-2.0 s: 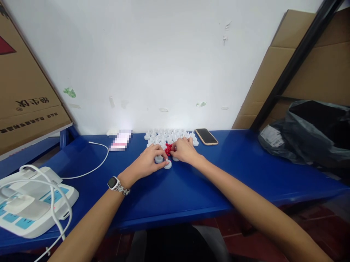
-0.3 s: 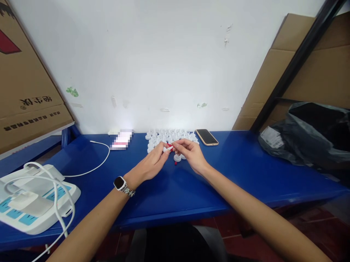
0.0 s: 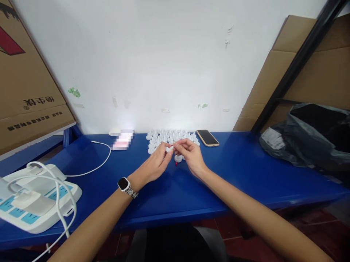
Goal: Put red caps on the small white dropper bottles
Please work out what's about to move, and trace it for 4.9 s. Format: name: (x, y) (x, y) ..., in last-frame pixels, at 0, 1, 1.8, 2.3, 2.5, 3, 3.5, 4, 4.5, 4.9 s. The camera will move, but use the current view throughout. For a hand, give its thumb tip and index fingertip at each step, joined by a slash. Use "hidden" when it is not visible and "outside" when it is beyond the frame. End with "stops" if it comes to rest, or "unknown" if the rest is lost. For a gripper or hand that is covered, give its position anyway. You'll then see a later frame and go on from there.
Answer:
small white dropper bottle: (169, 149) (152, 147) (149, 157) (150, 161) (153, 161) (162, 162) stops
small white dropper bottle: (160, 159) (160, 159) (160, 154) (159, 155) (153, 154) (150, 149) (161, 150) stops
small red cap: (173, 147) (157, 144) (154, 155) hidden hidden hidden hidden hidden hidden hidden
small red cap: (176, 164) (176, 164) (176, 164) (176, 164) (176, 164) (171, 156) (165, 148) stops
left hand: (173, 152)/(173, 151) (158, 149)/(158, 146) (154, 163)/(153, 157) (154, 158)/(154, 150) (162, 160)/(161, 154) (156, 149)/(153, 151) (167, 153)/(165, 153) (166, 151)/(164, 152) (167, 151)/(165, 153) (167, 154)/(165, 153)
right hand: (175, 145)/(176, 145) (172, 148)/(172, 151) (163, 151)/(163, 152) (162, 152)/(163, 153) (159, 152)/(160, 154) (157, 166)/(162, 167) (166, 142)/(168, 150) (168, 141)/(168, 150) (168, 143)/(172, 152) (169, 141)/(173, 153)

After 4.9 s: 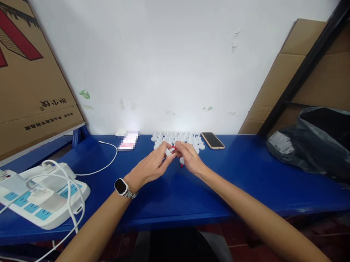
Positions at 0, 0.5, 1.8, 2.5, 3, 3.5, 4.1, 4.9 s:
small white dropper bottle: (169, 151) (168, 150) (170, 149) (171, 152) (167, 148) (169, 148) (169, 147) (154, 161)
left hand: (175, 155)/(172, 155) (171, 153)/(170, 147) (175, 155)/(174, 147) (174, 156)/(175, 150) (171, 152)/(170, 147) (172, 153)/(174, 147) (172, 151)/(173, 142) (160, 150)/(159, 152)
right hand: (176, 142)/(180, 154) (175, 142)/(180, 153) (176, 140)/(178, 152) (179, 153)/(180, 161) (173, 139)/(173, 148) (175, 143)/(180, 152) (176, 140)/(177, 151) (168, 149)/(172, 155)

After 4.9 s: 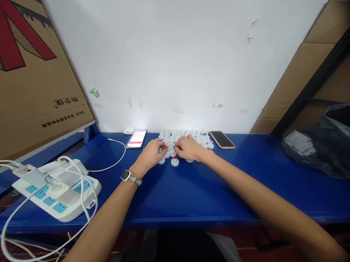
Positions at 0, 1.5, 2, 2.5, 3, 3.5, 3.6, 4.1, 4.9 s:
small white dropper bottle: hidden (192, 143) (191, 144) (193, 143) (192, 145) (189, 148) (189, 147) (187, 143) (167, 159)
small red cap: hidden hidden hidden (183, 147) (188, 144) (185, 145) (185, 144) (185, 138) hidden
left hand: (168, 149)/(167, 150) (184, 151)/(181, 151) (185, 152)/(182, 153) (186, 148)/(185, 148) (189, 144)/(187, 145) (185, 139)/(183, 149) (185, 137)/(183, 149) (187, 137)/(184, 147) (169, 154)/(169, 155)
right hand: (177, 147)/(180, 153) (191, 142)/(189, 144) (190, 142)/(189, 145) (196, 136)/(189, 141) (196, 137)/(188, 144) (198, 136)/(187, 151) unknown

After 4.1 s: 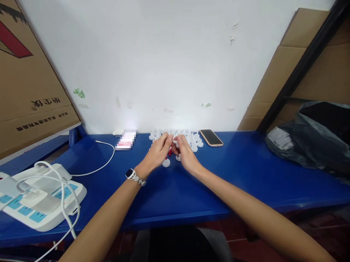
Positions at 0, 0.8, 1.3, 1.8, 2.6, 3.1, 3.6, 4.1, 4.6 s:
small white dropper bottle: (175, 143) (157, 159) stops
small white dropper bottle: hidden hidden (172, 142) (174, 141) (181, 140) (181, 141) (179, 144) (176, 144) (176, 146)
left hand: (174, 137)/(172, 147) (158, 154)/(158, 155) (159, 158)/(161, 158) (167, 147)/(168, 149) (171, 152)/(172, 152) (172, 145)/(172, 145) (169, 135)/(167, 144) (173, 139)/(172, 149) (173, 140)/(174, 150)
right hand: (180, 137)/(174, 145) (176, 142)/(177, 148) (168, 144)/(168, 146) (176, 136)/(175, 137) (181, 136)/(179, 137) (181, 133)/(179, 140) (183, 133)/(177, 145) (179, 135)/(174, 147) (181, 135)/(175, 148)

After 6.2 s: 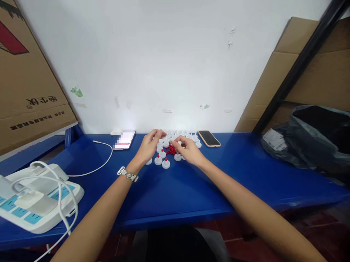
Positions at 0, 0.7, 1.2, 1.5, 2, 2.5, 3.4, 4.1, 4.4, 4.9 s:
small white dropper bottle: hidden hidden hidden hidden (165, 144) (179, 139) (178, 141) (177, 142) (179, 143) (172, 142)
left hand: (163, 130)/(167, 136) (164, 149)/(164, 150) (161, 148)/(160, 152) (156, 143)/(157, 144) (165, 142)/(165, 143) (168, 151)/(166, 151) (172, 138)/(171, 141) (174, 140)/(176, 140) (178, 142)/(178, 142) (170, 138)/(169, 137)
right hand: (172, 141)/(174, 147) (174, 160)/(173, 161) (169, 149)/(170, 151) (163, 149)/(165, 149) (165, 147)/(165, 142) (177, 134)/(177, 137) (178, 132)/(177, 140) (180, 131)/(175, 141) (183, 132)/(180, 143) (175, 131)/(171, 142)

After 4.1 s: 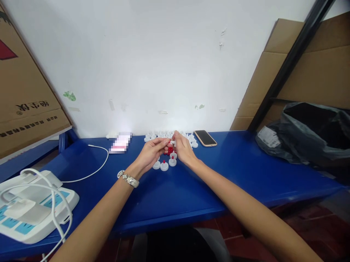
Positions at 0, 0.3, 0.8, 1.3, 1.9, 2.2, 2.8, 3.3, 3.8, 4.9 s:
small white dropper bottle: (173, 143) (175, 144) (168, 143) (166, 141) (164, 139) (165, 139) (168, 139) (176, 140) (174, 140) (172, 142)
left hand: (170, 141)/(171, 141) (173, 143)/(173, 143) (165, 140)/(165, 139) (157, 145)/(158, 147) (158, 146)/(158, 145) (164, 147)/(163, 144) (168, 139)/(167, 139) (166, 151)/(163, 150) (167, 150)/(164, 153) (168, 141)/(166, 140)
right hand: (176, 133)/(171, 142) (179, 133)/(176, 144) (170, 133)/(167, 143) (169, 142)/(170, 145) (163, 139)/(164, 141) (162, 142)/(162, 143) (166, 139)/(165, 138) (177, 134)/(173, 137) (175, 134)/(172, 139) (174, 134)/(170, 140)

